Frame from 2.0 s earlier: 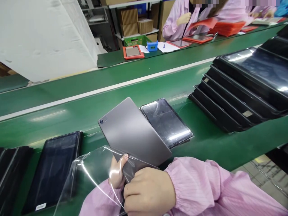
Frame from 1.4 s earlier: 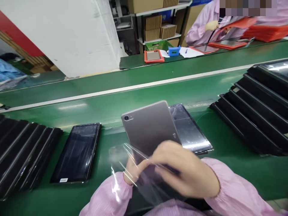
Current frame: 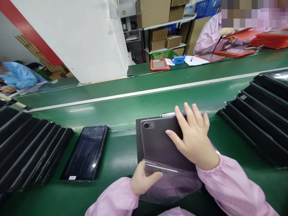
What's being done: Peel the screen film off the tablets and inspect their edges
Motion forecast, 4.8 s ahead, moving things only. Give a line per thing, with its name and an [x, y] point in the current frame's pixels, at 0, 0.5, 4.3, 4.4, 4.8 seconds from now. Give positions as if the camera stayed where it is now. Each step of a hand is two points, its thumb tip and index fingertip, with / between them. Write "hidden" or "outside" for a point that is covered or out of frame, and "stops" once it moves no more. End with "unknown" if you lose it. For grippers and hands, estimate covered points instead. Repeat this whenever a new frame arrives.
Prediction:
gray tablet with black screen: [169, 156] [165, 153] [257, 160] outside outside
clear plastic film: [170, 165] [166, 156] hidden hidden hidden
left hand: [163, 173]/[161, 164] [153, 160]/[151, 153] [178, 93]/[179, 94] [182, 89]/[183, 93] [278, 64]/[267, 62]
right hand: [168, 128]/[175, 108] [168, 137]/[161, 121] outside unknown

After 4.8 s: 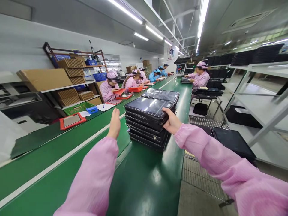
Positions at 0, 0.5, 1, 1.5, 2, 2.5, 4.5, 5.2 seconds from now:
left hand: [117, 110]/[117, 108] [120, 103]/[125, 105] unknown
right hand: [162, 109]/[157, 112] [165, 110]/[169, 122] [169, 120]/[166, 124] [168, 132]/[169, 125] [169, 128]/[173, 126] [171, 128]/[173, 127] stops

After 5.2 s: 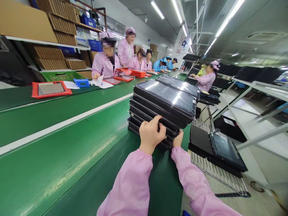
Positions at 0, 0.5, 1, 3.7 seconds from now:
left hand: [159, 124]/[162, 118] [155, 122]/[158, 110] [142, 138]/[135, 129] [153, 150]/[150, 136]
right hand: [175, 129]/[177, 128] [175, 129]/[176, 128] [175, 128]/[177, 127] [172, 123]/[174, 122]

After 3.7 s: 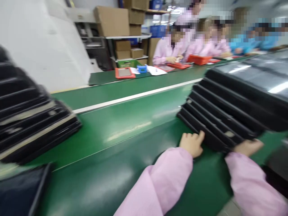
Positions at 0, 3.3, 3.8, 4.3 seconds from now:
left hand: [202, 147]/[203, 132] [211, 143]/[205, 125] [213, 142]/[209, 125] [211, 139]/[214, 126]

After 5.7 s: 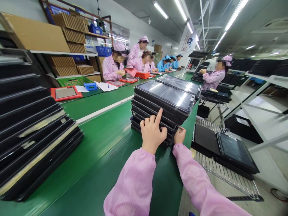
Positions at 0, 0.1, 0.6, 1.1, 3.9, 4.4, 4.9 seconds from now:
gray tablet with black screen: [166, 95] [166, 95] [166, 95] [166, 95] [169, 87] stops
stack of tablets with black pads: [161, 113] [161, 113] [161, 113] [160, 115] [166, 100] stops
left hand: [160, 127]/[160, 109] [160, 127]/[160, 109] [160, 127]/[157, 110] [158, 124]/[155, 106] [158, 116]/[150, 113] [157, 115]/[148, 113] [155, 117]/[149, 114]

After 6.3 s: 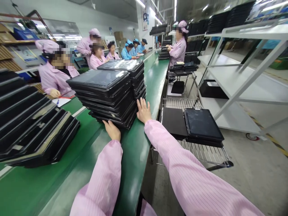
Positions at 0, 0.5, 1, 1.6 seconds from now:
right hand: [139, 112]/[137, 101] [144, 105]/[139, 98] [140, 101]/[139, 92] [143, 103]/[138, 89]

